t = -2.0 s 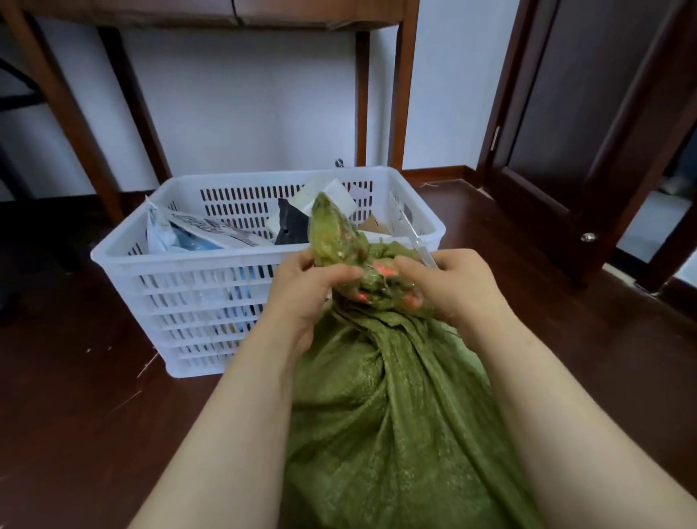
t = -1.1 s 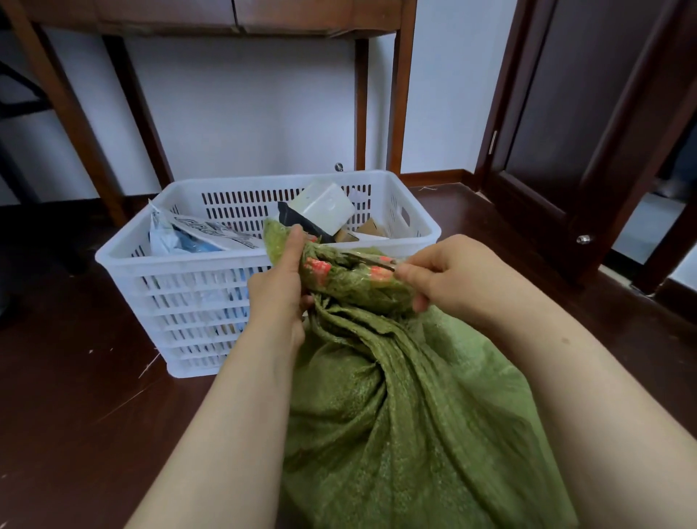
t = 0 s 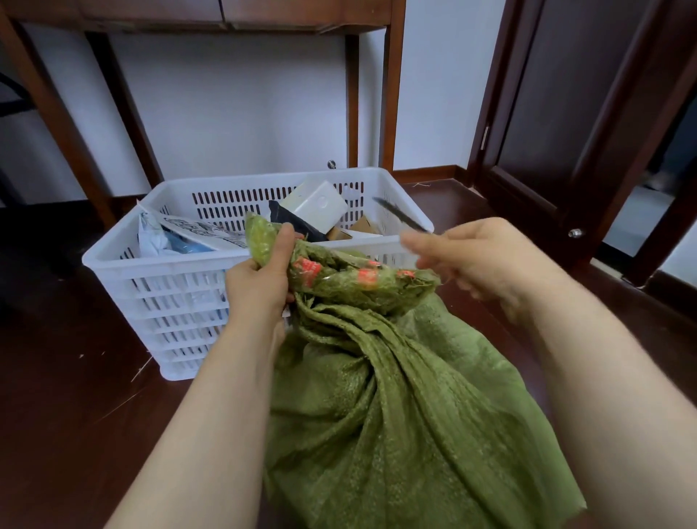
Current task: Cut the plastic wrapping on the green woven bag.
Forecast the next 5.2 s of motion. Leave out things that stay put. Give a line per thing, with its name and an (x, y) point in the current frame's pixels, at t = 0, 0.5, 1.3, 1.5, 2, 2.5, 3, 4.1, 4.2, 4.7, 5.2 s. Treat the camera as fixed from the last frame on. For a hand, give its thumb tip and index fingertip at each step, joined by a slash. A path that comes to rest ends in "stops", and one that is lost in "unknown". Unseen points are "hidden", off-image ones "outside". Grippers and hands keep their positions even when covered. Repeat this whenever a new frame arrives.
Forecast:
green woven bag with taped top: (397, 387) (391, 391) (410, 384) (423, 384) (423, 380) (415, 385) (407, 396) (411, 388) (411, 387) (409, 393) (399, 402)
slim metal utility knife: (419, 228) (436, 253) (454, 253) (438, 239) (429, 261) (420, 281) hidden (457, 264) (466, 257) (429, 252) (441, 274)
left hand: (291, 221)/(295, 254) (352, 223)/(339, 241) (394, 275)/(374, 270) (403, 270)/(379, 265) (409, 286)/(376, 256) (382, 273)/(359, 240) (357, 256)/(343, 255) (406, 289)/(385, 243) (400, 289)/(381, 240) (374, 256)/(369, 261) (368, 298)/(364, 292)
right hand: (398, 233)/(414, 266) (397, 268)/(412, 279) (436, 220)/(428, 250) (438, 240)/(441, 278) (463, 283)/(462, 302) (432, 286)/(439, 300) (408, 302)/(416, 318) (425, 263)/(434, 275) (428, 258)/(442, 265) (398, 255)/(411, 271) (414, 271)/(428, 291)

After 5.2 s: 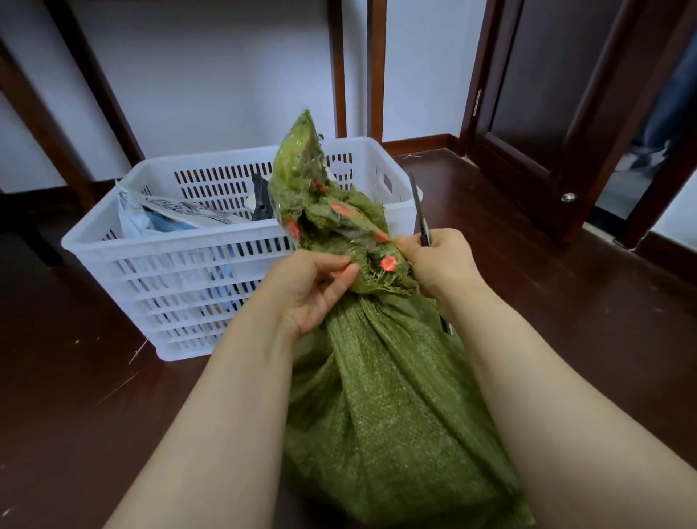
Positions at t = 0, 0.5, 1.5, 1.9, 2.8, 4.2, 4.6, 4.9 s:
green woven bag with taped top: (387, 365) (384, 370) (393, 363) (373, 375) (387, 365) (383, 372) (382, 375) (387, 378)
slim metal utility knife: (426, 238) (420, 230) (379, 229) (389, 227) (416, 221) (450, 235) (430, 224) (447, 230)
left hand: (353, 265)/(348, 259) (348, 217)/(358, 243) (345, 202)/(346, 223) (321, 217)/(322, 236) (357, 226)/(347, 232) (346, 272)/(328, 249) (421, 282)/(396, 227) (378, 268)/(376, 255)
right hand: (399, 236)/(413, 255) (376, 228)/(387, 240) (385, 229)/(390, 250) (377, 266)/(369, 267) (360, 231)/(387, 237) (409, 235)/(428, 241) (393, 223)/(412, 229) (403, 233)/(432, 236)

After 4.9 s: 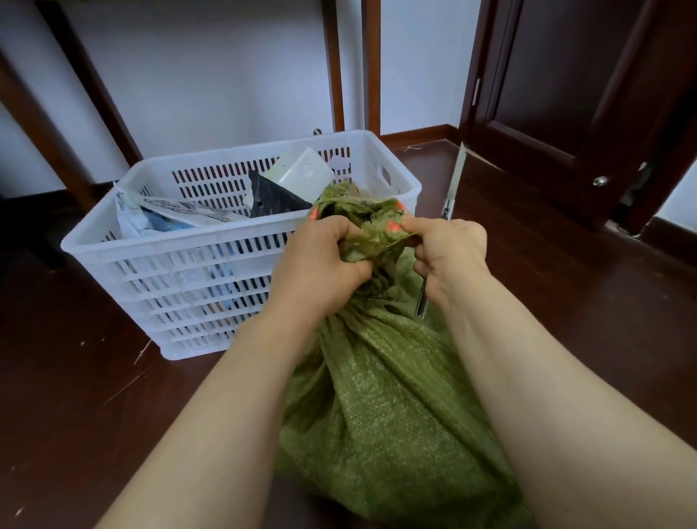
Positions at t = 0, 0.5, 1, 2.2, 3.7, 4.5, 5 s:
green woven bag with taped top: (387, 371) (383, 369) (403, 363) (403, 362) (380, 361) (393, 372) (393, 364)
slim metal utility knife: (444, 220) (431, 226) (428, 223) (395, 235) hidden (434, 226) (443, 237)
left hand: (375, 261)/(373, 247) (389, 293)/(373, 272) (366, 237)/(355, 226) (365, 240)/(331, 208) (367, 228)/(334, 211) (400, 274)/(400, 242) (351, 224)/(356, 234)
right hand: (401, 224)/(430, 227) (387, 229)/(399, 236) (400, 194)/(401, 249) (409, 228)/(410, 226) (373, 211)/(374, 234) (398, 231)/(419, 239) (404, 235)/(417, 248)

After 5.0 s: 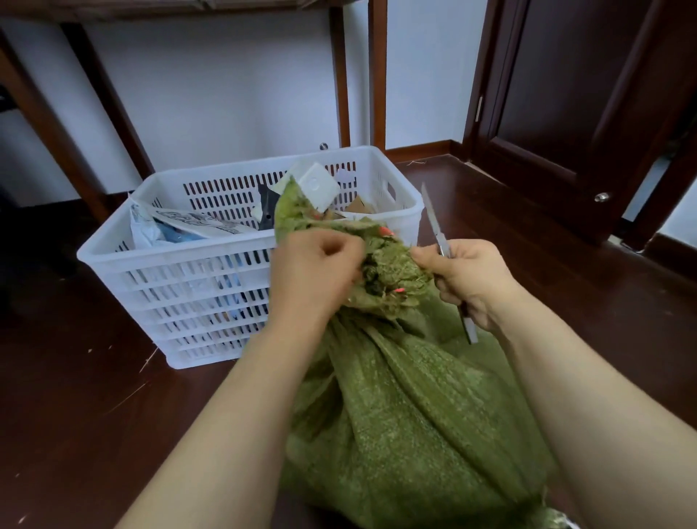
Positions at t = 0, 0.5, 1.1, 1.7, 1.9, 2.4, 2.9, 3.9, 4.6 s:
green woven bag with taped top: (397, 376) (398, 381) (401, 375) (384, 383) (377, 383) (378, 390) (384, 387) (397, 384) (406, 389)
slim metal utility knife: (446, 253) (409, 228) (386, 208) (357, 238) (359, 236) (340, 268) (344, 276) (418, 244) (422, 251)
left hand: (359, 239)/(363, 249) (362, 270)/(343, 240) (333, 236)/(343, 245) (324, 228)/(331, 243) (324, 216)/(324, 238) (302, 235)/(310, 239) (305, 237)/(315, 236) (377, 273)/(372, 258) (342, 244)/(342, 209)
right hand: (409, 250)/(422, 263) (387, 248)/(399, 257) (390, 210)/(377, 238) (374, 245)/(382, 269) (386, 259)/(374, 267) (352, 297)/(344, 299) (356, 286)/(351, 302) (394, 251)/(396, 256) (396, 218)/(379, 235)

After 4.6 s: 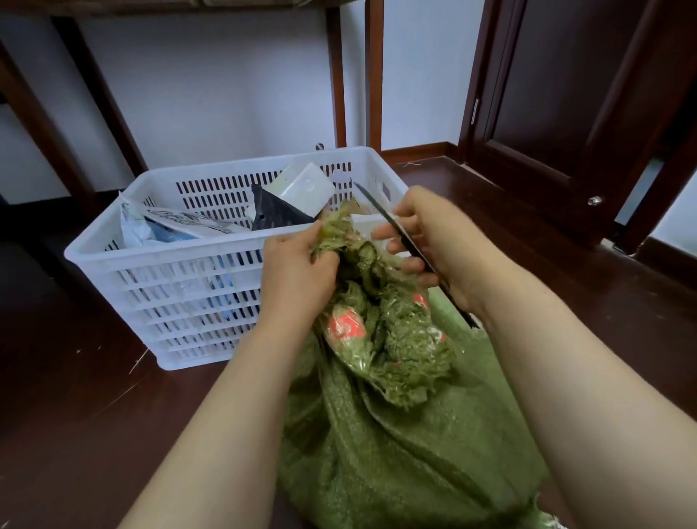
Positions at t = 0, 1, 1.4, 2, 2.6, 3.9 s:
slim metal utility knife: (415, 253) (363, 241) (371, 245) (383, 253) (381, 204) (409, 237)
left hand: (334, 245)/(335, 210) (330, 259)/(314, 225) (334, 251)/(326, 264) (331, 252)/(336, 253) (356, 259)/(364, 265) (391, 246)/(358, 220)
right hand: (389, 220)/(372, 237) (366, 234)/(374, 254) (367, 239)/(376, 252) (380, 257)/(378, 269) (378, 208)/(377, 238) (384, 264)/(384, 257)

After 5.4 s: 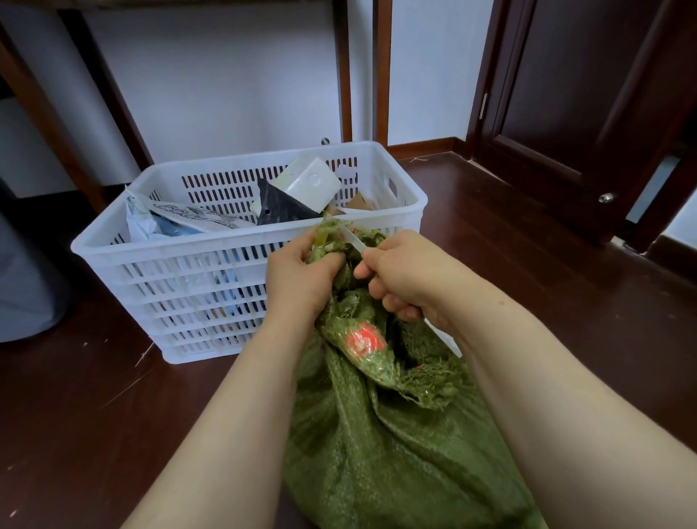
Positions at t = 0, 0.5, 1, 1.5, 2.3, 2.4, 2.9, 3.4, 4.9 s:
green woven bag with taped top: (392, 398) (395, 402) (400, 403) (392, 400) (398, 399) (401, 397) (401, 388) (397, 384) (408, 387)
slim metal utility knife: (365, 251) (409, 265) (418, 232) (404, 237) (432, 229) (437, 225) (427, 229) (430, 215) (435, 260)
left hand: (347, 256)/(348, 231) (349, 247)/(362, 246) (357, 235)/(360, 245) (277, 212)/(293, 242) (372, 276)/(351, 188) (377, 268)/(359, 170) (353, 227)/(346, 226) (377, 245)/(391, 205) (346, 266)/(338, 272)
right hand: (367, 258)/(358, 280) (383, 210)/(371, 226) (368, 254)/(385, 245) (361, 267)/(370, 253) (381, 242)/(397, 244) (385, 234)/(397, 238) (388, 268)/(389, 234) (379, 240)/(398, 243) (406, 251)/(395, 269)

